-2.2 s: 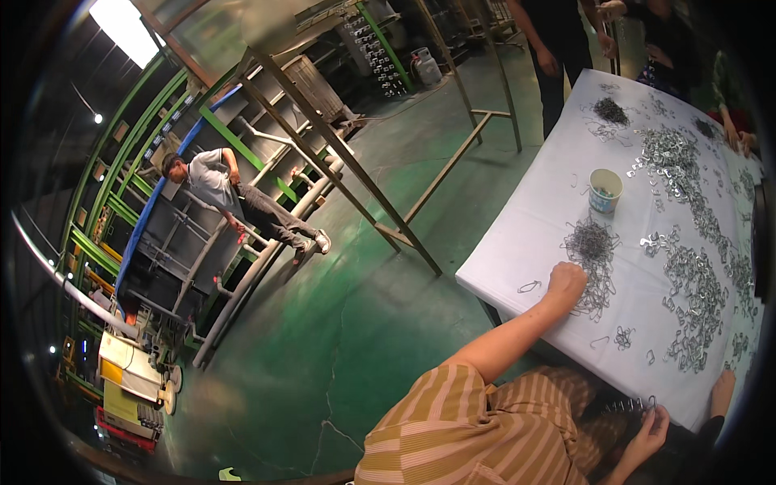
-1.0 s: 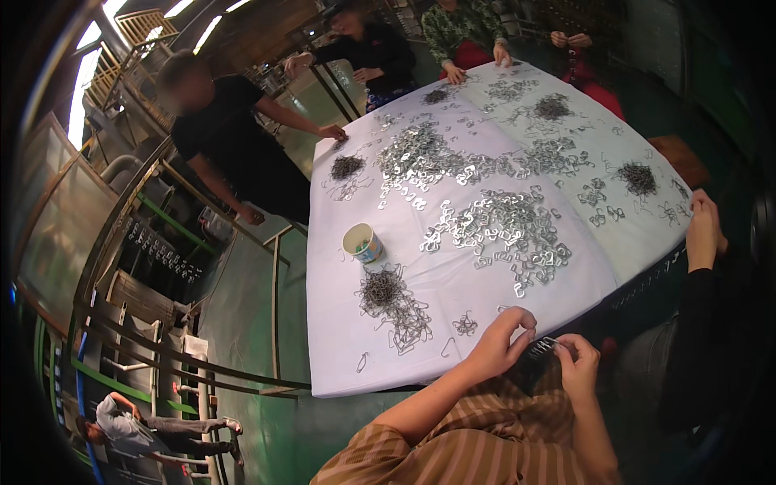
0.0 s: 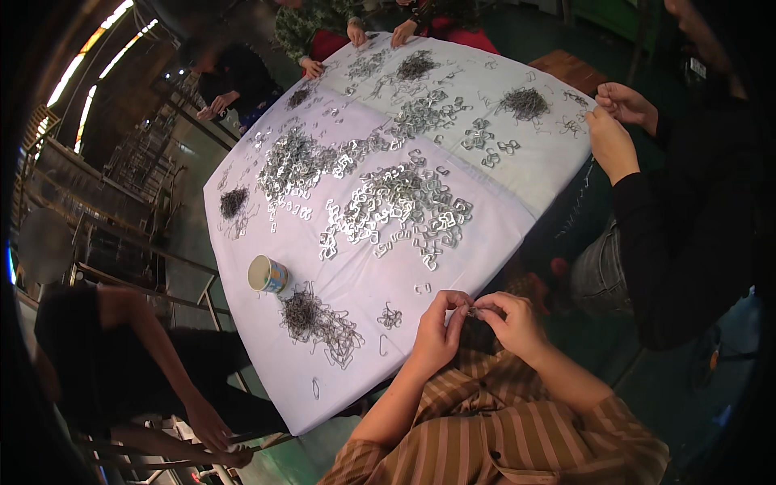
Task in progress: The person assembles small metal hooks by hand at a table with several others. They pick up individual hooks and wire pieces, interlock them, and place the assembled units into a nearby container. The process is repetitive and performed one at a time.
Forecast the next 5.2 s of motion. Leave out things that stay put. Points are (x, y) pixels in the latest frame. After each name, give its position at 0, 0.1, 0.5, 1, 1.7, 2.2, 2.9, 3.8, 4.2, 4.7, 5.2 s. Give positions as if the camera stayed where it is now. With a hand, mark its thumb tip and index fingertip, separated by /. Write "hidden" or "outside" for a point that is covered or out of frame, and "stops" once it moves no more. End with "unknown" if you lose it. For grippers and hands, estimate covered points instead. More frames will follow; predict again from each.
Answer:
chain of linked metal hooks and wires: (470, 310) (471, 313) (482, 317) hidden hidden hidden hidden hidden (484, 311) (497, 291) (476, 321)
left hand: (465, 307)/(462, 304) (465, 309)/(462, 305) (463, 314)/(465, 309) (470, 303)/(469, 293) (490, 304)/(491, 294) (506, 307)/(509, 297) (526, 316)/(532, 309) (469, 298)/(473, 290) (484, 321)/(482, 313) (450, 462)/(479, 444) (412, 479)/(437, 475)
right hand: (481, 311)/(478, 305) (480, 314)/(478, 307) (472, 273)/(474, 262) (428, 237)/(429, 231) (457, 233)/(454, 233) (472, 249)/(475, 243) (490, 259)/(491, 256) (473, 287)/(472, 284) (500, 309)/(499, 299) (514, 289)/(511, 277) (499, 310)/(497, 302)

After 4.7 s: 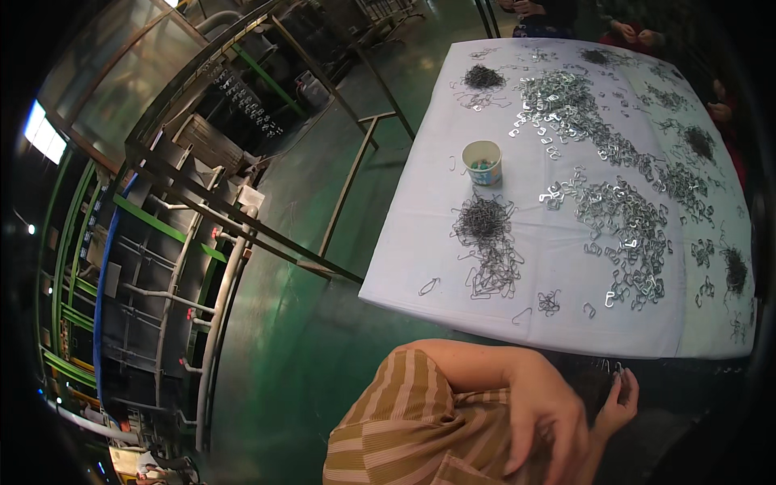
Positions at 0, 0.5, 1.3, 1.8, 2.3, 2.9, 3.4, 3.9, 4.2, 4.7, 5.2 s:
chain of linked metal hooks and wires: (610, 366) (584, 371) (595, 375) hidden hidden (597, 366) (596, 366) (592, 374) stops
left hand: (524, 477)/(546, 478) (536, 484)/outside (570, 328)/(577, 323) (540, 234)/(546, 228) (536, 233)/(534, 227) (516, 231)/(506, 227) (563, 262)/(558, 257) (589, 339)/(587, 337) (592, 367)/(593, 362) (594, 380)/(597, 376) (592, 379)/(597, 377)
right hand: (618, 379)/(626, 369) (602, 382)/(608, 376) (597, 385)/(605, 378) (600, 373)/(603, 367) (595, 374)/(605, 368) (592, 372)/(603, 365) (593, 370)/(604, 360) (591, 381)/(600, 372) stops

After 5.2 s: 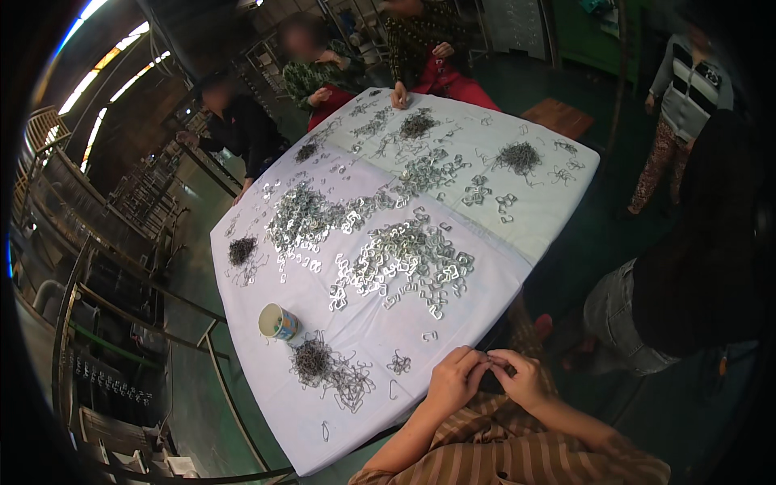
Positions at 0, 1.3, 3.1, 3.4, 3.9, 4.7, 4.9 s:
right hand: (493, 366)/(493, 352) (490, 366)/(489, 347) (468, 283)/(469, 281) (484, 280)/(486, 280) (498, 342)/(499, 341) (497, 347)/(496, 347) (494, 353)/(494, 351)

